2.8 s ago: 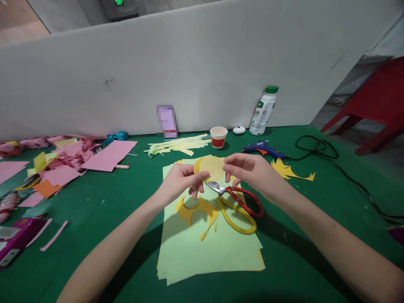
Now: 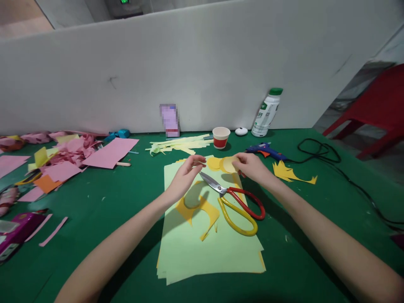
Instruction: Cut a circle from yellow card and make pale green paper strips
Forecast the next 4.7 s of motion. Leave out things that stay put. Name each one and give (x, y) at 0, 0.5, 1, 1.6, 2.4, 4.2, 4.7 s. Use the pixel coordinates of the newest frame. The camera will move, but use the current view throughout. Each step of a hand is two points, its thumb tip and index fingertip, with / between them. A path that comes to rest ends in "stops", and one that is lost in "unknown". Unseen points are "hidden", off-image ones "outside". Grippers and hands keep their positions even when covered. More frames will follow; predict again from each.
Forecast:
pale yellow circle template: (230, 166) (219, 161) (241, 171) hidden hidden (243, 173) (220, 161)
yellow card circles: (216, 164) (216, 164) (218, 163) (219, 156) (217, 162) (236, 142) (236, 142)
left hand: (202, 164)/(206, 161) (199, 165)/(204, 168) (217, 167)/(218, 160) (215, 159)/(216, 155) (213, 172)/(216, 156) unknown
right hand: (228, 160)/(229, 164) (219, 155)/(220, 154) (237, 160)/(237, 158) (218, 160)/(216, 155) unknown

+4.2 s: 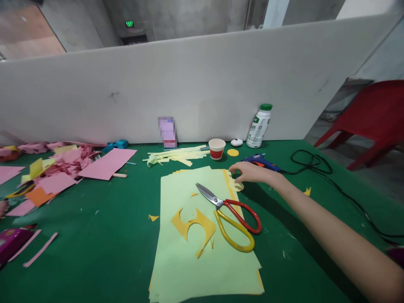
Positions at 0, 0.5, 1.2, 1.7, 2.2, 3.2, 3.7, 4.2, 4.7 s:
pale yellow circle template: (238, 185) (216, 173) hidden hidden hidden hidden hidden hidden hidden
yellow card offcut with round cutouts: (194, 221) (194, 221) (194, 221) (193, 237) (194, 246) (199, 226) (276, 173) (281, 183) (281, 191)
right hand: (231, 177)/(228, 173) (213, 172)/(213, 170) (189, 207)/(185, 200) (201, 280)/(190, 228) (198, 247)/(187, 251) (199, 220)/(195, 222) (274, 178)/(271, 172) (279, 180)/(278, 176) (205, 222)/(191, 207)

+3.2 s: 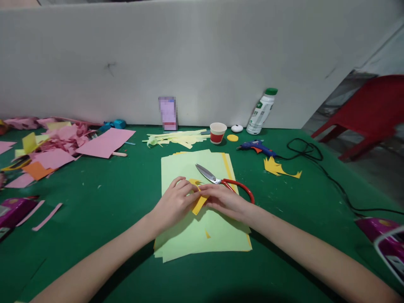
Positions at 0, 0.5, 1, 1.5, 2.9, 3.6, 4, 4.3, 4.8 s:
yellow card offcut with round cutouts: (199, 198) (274, 154) (276, 165) (278, 170) stops
tiny yellow card scrap: (208, 235) (208, 235) (208, 235) (208, 235) (208, 235) (200, 233) (199, 233) (194, 232) (200, 231)
thin yellow card sliver: (194, 174) (194, 174) (194, 174) (194, 174) (194, 174) (194, 174) (198, 231) (193, 228) (195, 226)
left hand: (197, 197)/(202, 196) (182, 214)/(198, 208) (183, 217)/(197, 211) (184, 214)/(184, 194) (178, 240)/(183, 200) (179, 223)/(187, 224) (186, 231)/(199, 226) (184, 224)/(193, 222) (197, 233)/(196, 223)
right hand: (200, 191)/(197, 192) (272, 158)/(269, 153) (276, 161)/(275, 157) (205, 195)/(192, 182) (230, 261)/(214, 232) (224, 267)/(202, 241) (210, 233)/(206, 220) (201, 225)/(198, 220) (213, 230)/(206, 228)

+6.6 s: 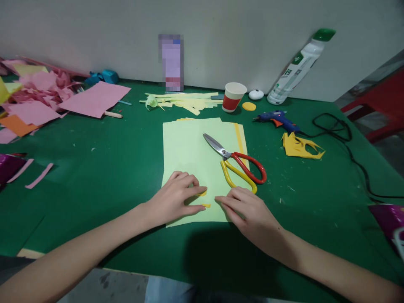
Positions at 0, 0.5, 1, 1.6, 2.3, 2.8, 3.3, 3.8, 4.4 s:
left hand: (205, 210)/(208, 193) (196, 189)/(200, 187) (194, 197)/(203, 197) (192, 197)/(200, 199) (190, 193)/(196, 194) (190, 193)/(197, 193) (189, 193)/(196, 194) (195, 198)/(196, 174) (173, 187)/(188, 176)
right hand: (223, 204)/(213, 204) (218, 213)/(208, 211) (212, 205)/(214, 211) (210, 203)/(214, 206) (198, 206)/(205, 200) (210, 194)/(208, 200) (295, 143)/(298, 140) (246, 172)/(243, 161) (242, 176)/(233, 155)

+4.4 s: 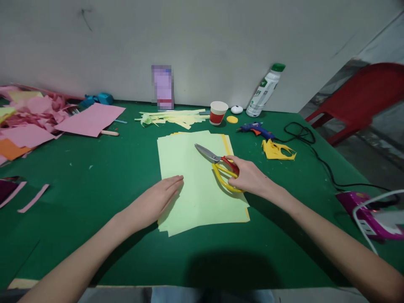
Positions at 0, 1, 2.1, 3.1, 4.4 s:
red and yellow scissors: (222, 166) (188, 156) (188, 156) (187, 149) (183, 171)
pale green paper sheet: (198, 177) (198, 177) (204, 176) (206, 179) (206, 179)
left hand: (173, 194)/(186, 183) (180, 227)/(185, 181) (189, 231)/(194, 189) (189, 192)/(199, 181) (186, 199)/(183, 199)
right hand: (232, 179)/(222, 162) (213, 212)/(212, 188) (259, 162)/(253, 163) (197, 153)/(200, 150) (219, 148)/(220, 142)

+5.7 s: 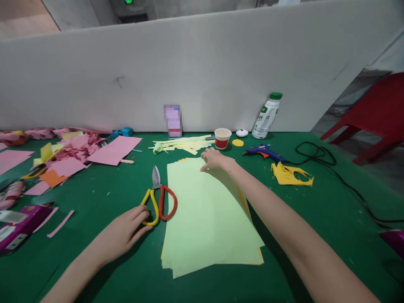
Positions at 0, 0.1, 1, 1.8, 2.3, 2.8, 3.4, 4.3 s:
red and yellow scissors: (158, 196) (153, 196) (145, 195) stops
pale green paper sheet: (209, 210) (209, 210) (215, 191) (208, 196) (235, 141) hidden (229, 204) (219, 215)
left hand: (150, 226)/(150, 224) (140, 225)/(141, 222) (191, 163)/(191, 168) (188, 166)/(189, 166) (182, 133)/(185, 137) unknown
right hand: (202, 163)/(201, 158) (202, 163)/(201, 158) (240, 125)/(240, 116) (239, 163)/(236, 162) (259, 129)/(262, 129) (219, 150)/(220, 132) (275, 137)/(279, 106) (223, 197)/(213, 184)

